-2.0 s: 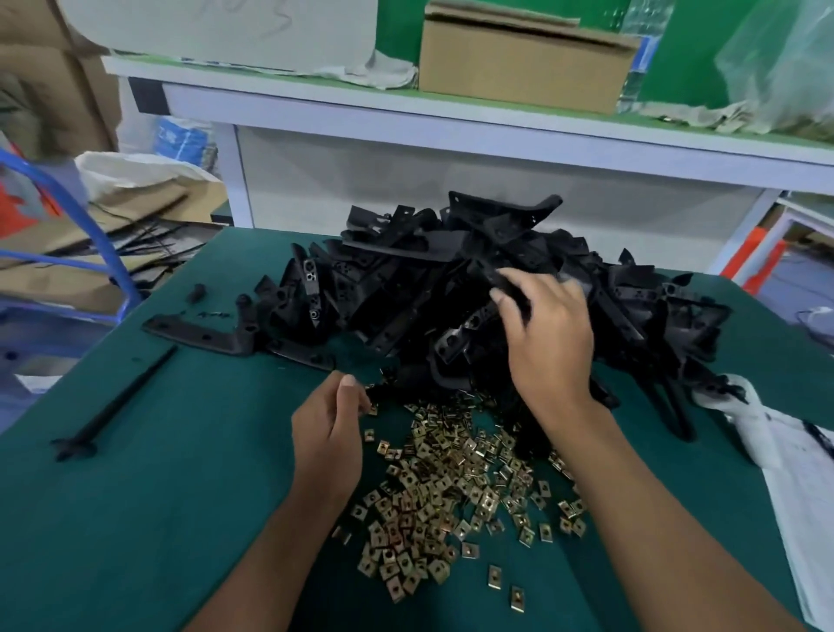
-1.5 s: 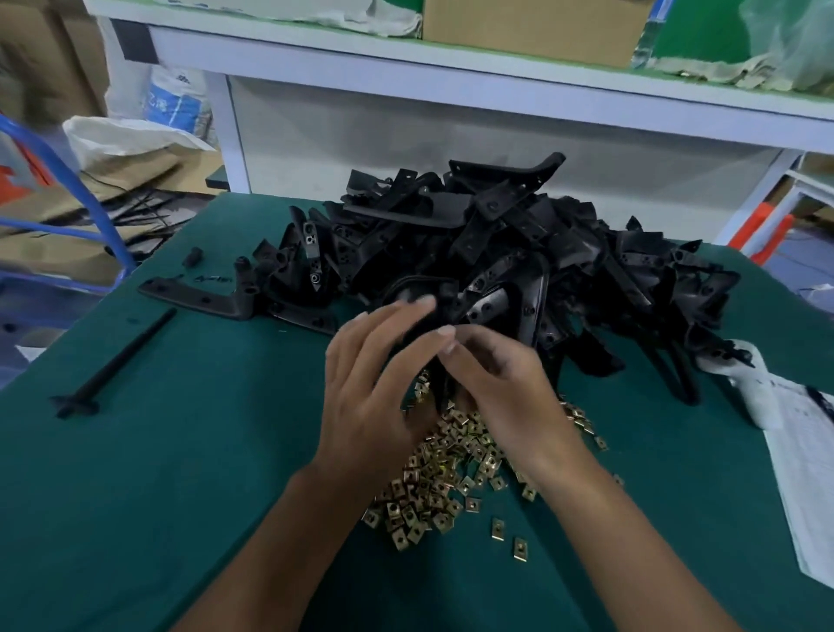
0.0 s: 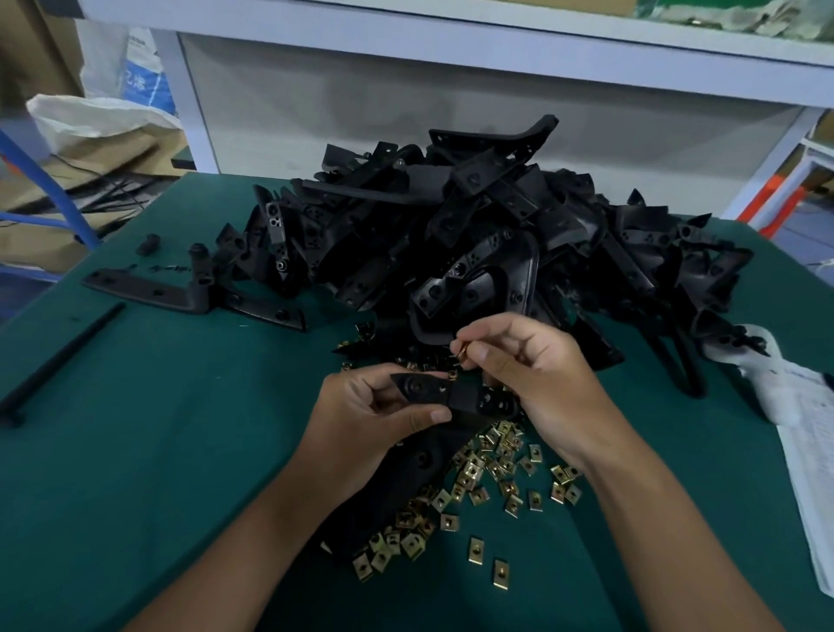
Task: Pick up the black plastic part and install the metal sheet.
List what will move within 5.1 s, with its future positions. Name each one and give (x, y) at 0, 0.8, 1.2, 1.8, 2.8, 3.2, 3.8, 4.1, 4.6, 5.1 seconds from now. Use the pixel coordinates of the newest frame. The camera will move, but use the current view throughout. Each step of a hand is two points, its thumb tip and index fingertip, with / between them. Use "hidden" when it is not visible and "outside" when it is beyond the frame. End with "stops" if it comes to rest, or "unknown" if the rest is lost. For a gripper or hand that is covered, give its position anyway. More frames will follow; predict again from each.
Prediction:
black plastic bracket: (414, 456) (410, 464) (408, 461) (405, 435) (399, 457) (403, 461) (404, 459) (404, 461) stops
brass metal clip: (463, 351) (444, 375) (437, 380) (412, 363) (406, 380) (410, 385) (410, 383) (412, 385) (414, 387) (417, 391)
brass metal clip: hidden hidden hidden hidden (476, 361) (475, 360) (467, 366) (464, 372) (458, 375) (459, 384)
left hand: (449, 417)/(447, 389) (451, 417)/(433, 398) (440, 409)/(431, 365) (429, 373)/(419, 349) (446, 413)/(424, 373) (449, 417)/(427, 381) (449, 414)/(429, 376) (460, 415)/(430, 376) (454, 416)/(431, 377) (453, 423)/(433, 384)
right hand: (473, 347)/(461, 337) (446, 362)/(440, 365) (454, 351)/(435, 363) (445, 429)/(436, 407) (481, 355)/(483, 334) (479, 362)/(466, 344) (474, 362)/(460, 359) (473, 363)/(456, 360) (467, 372)/(455, 366) (465, 381)/(455, 379)

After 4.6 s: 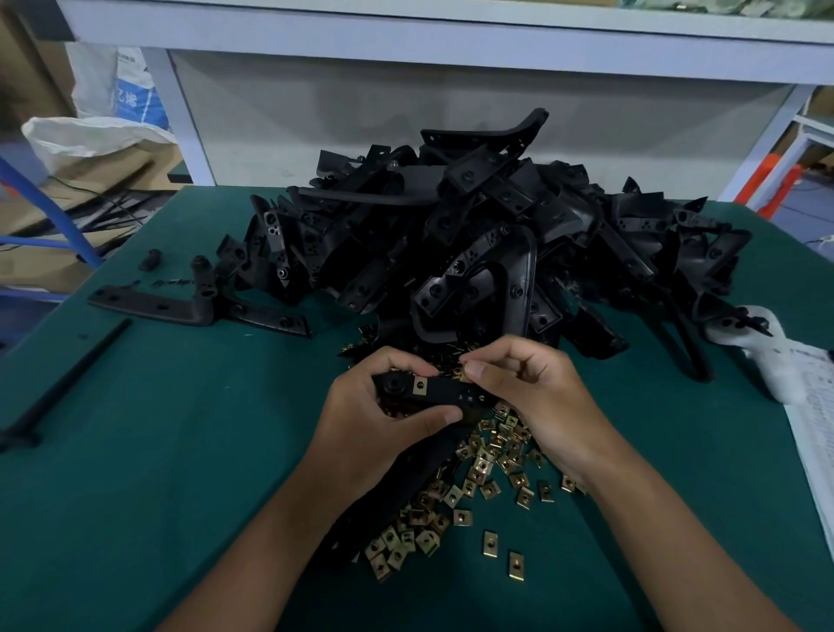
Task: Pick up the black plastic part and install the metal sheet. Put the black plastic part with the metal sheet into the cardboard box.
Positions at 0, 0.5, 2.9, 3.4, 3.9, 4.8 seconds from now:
black plastic bracket: (391, 192) (391, 192) (391, 192) (391, 192) (391, 192) (382, 438)
left hand: (461, 412)/(437, 375) (461, 419)/(439, 382) (400, 340)/(416, 358) (386, 350)/(386, 355) (440, 335)/(430, 321) (375, 336)/(424, 352)
right hand: (471, 368)/(459, 363) (470, 377)/(460, 375) (613, 535)/(611, 510) (448, 434)/(446, 414) (454, 418)/(449, 413) (484, 375)/(472, 363)

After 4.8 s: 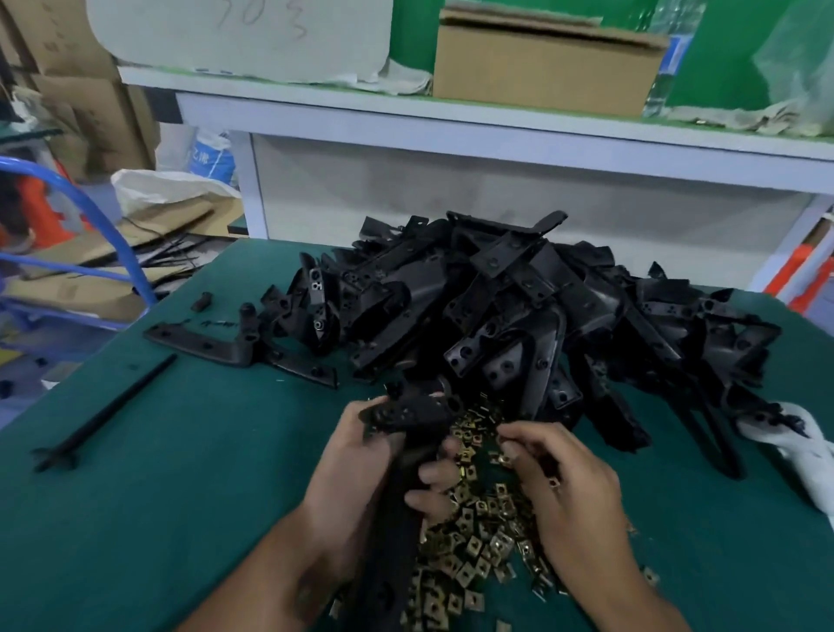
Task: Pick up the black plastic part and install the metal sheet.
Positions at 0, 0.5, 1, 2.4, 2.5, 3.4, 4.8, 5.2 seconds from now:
black plastic bracket: (397, 502) (440, 532) (441, 540) (442, 546) (439, 531) (420, 518) (425, 550) (423, 537)
brass metal clip: hidden (545, 427) (508, 441) (479, 470) (469, 451) (438, 435) (459, 479) (448, 458)
brass metal clip: hidden hidden hidden hidden hidden (519, 437) (504, 482) (498, 462)
left hand: (403, 398)/(449, 418) (493, 465)/(493, 501) (491, 492)/(448, 514) (490, 486)/(514, 463) (476, 466)/(497, 446) (470, 463)/(477, 437) (490, 516)/(482, 500) (483, 490)/(494, 471)
right hand: (506, 448)/(494, 434) (556, 409)/(535, 440) (522, 440)/(502, 423) (522, 441)/(477, 450) (532, 431)/(486, 436) (523, 444)/(513, 429) (508, 476)/(501, 435) (525, 440)/(509, 422)

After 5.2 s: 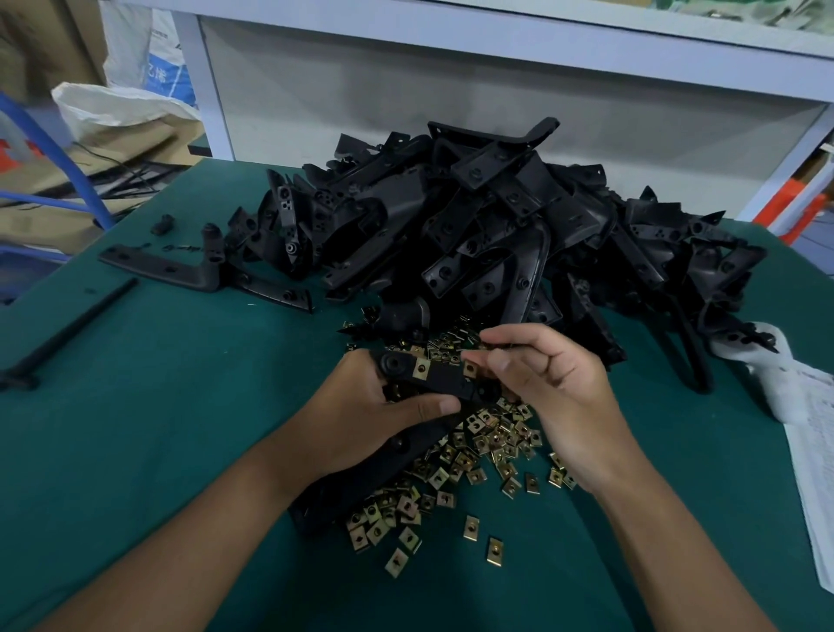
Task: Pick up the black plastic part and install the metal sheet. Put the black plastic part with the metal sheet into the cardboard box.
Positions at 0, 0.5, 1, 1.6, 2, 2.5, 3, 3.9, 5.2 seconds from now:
black plastic bracket: (397, 446) (400, 444) (405, 435) (439, 425) (705, 579) outside hidden hidden hidden
black plastic bracket: (526, 268) (526, 268) (526, 268) (526, 268) (526, 268) (526, 268) (526, 268) (524, 301) (457, 435)
brass metal clip: (421, 369) (419, 365) (414, 352) (437, 350) (710, 465) outside hidden hidden hidden
brass metal clip: (470, 369) (465, 372) (462, 358) (486, 350) (830, 506) hidden hidden hidden hidden
left hand: (455, 398)/(467, 380) (454, 392)/(465, 364) (451, 377)/(459, 359) (447, 375)/(442, 347) (727, 515)/(704, 442) unknown
right hand: (498, 347)/(484, 330) (490, 351)/(481, 335) (460, 379)/(463, 337) (484, 350)/(480, 328) (826, 515)/(823, 465) unknown

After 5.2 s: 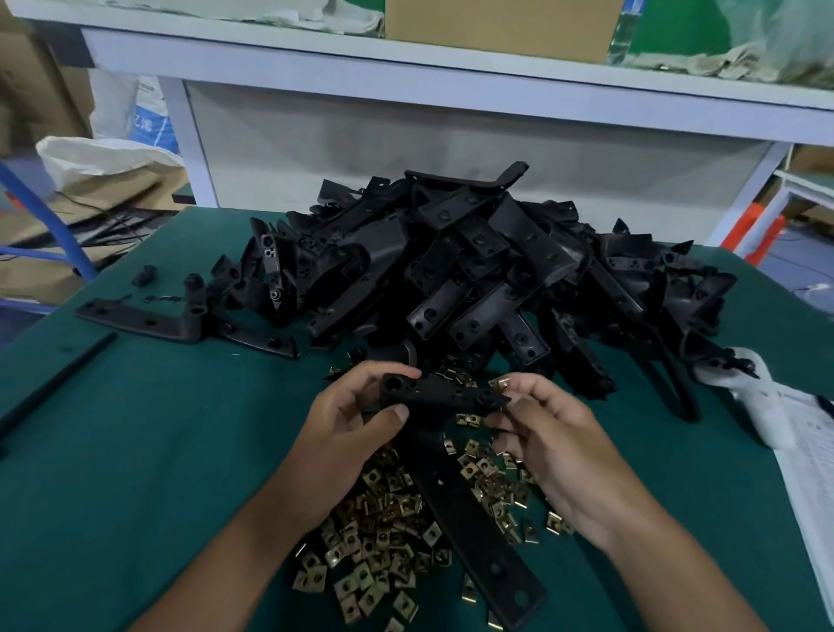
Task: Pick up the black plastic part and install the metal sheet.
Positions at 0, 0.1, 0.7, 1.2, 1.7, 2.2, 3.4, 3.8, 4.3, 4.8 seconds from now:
black plastic bracket: (450, 485) (449, 490) (432, 510) (450, 517) (447, 518) (442, 514) (433, 512) (431, 508) (400, 491) (390, 498)
brass metal clip: (500, 384) (503, 384) (501, 386) (447, 395) (443, 400) (447, 405) (433, 410) (424, 401) (410, 387) (407, 392)
brass metal clip: hidden hidden hidden hidden hidden hidden hidden (488, 383) (482, 381) (454, 405)
left hand: (411, 405)/(422, 378) (414, 414)/(428, 388) (416, 428)/(440, 405) (446, 435)/(441, 396) (446, 437)/(433, 405) (438, 435)/(434, 403) (433, 421)/(440, 396) (423, 413)/(431, 395) (407, 397)/(422, 368) (434, 424)/(420, 386)
right hand: (502, 398)/(489, 393) (503, 390)/(493, 388) (501, 405)/(488, 376) (456, 390)/(455, 384) (450, 395)/(446, 400) (456, 378)/(451, 407) (494, 412)/(474, 373) (492, 385)/(476, 366) (489, 384)/(474, 374) (458, 409)/(451, 402)

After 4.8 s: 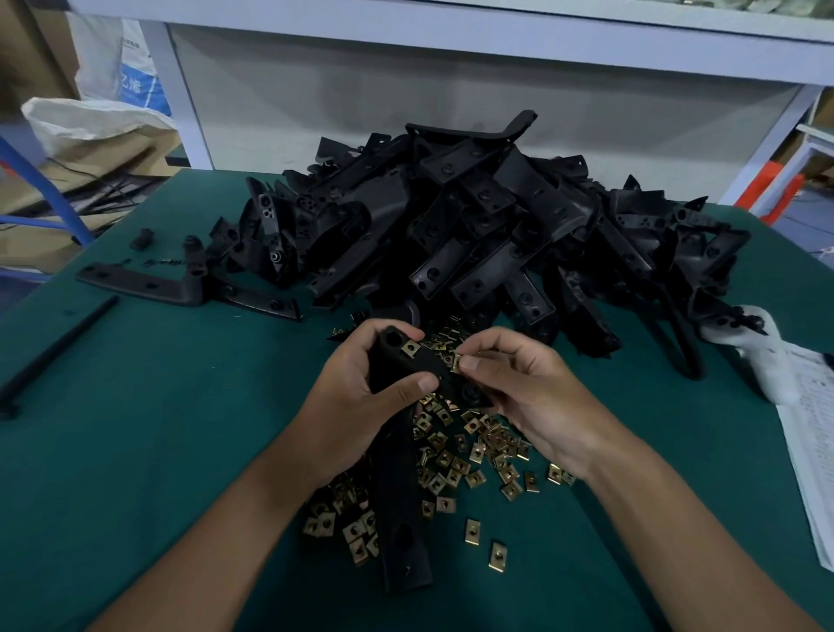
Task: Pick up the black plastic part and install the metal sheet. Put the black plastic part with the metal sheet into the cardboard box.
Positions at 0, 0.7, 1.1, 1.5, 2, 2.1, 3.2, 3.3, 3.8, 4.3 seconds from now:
black plastic bracket: (395, 450) (397, 450) (396, 454) (395, 454) (407, 447) (429, 434) (645, 493) (781, 601) hidden hidden
brass metal clip: (410, 348) (412, 350) (417, 355) (417, 354) (407, 340) (408, 340) (594, 385) (736, 446) outside hidden
brass metal clip: (457, 361) (457, 367) (462, 376) (460, 376) (450, 364) (455, 355) (695, 397) outside hidden hidden
left hand: (437, 379)/(424, 342) (440, 381)/(425, 344) (447, 388)/(430, 352) (442, 385)/(430, 349) (433, 371)/(421, 333) (430, 368)/(421, 326) (602, 428)/(618, 377) (742, 492)/(788, 441) unknown
right hand: (462, 364)/(455, 358) (465, 364)/(467, 364) (467, 375)/(470, 374) (466, 379)/(468, 377) (437, 389)/(452, 367) (443, 377)/(455, 355) (676, 424)/(699, 368) (818, 517)/outside unknown

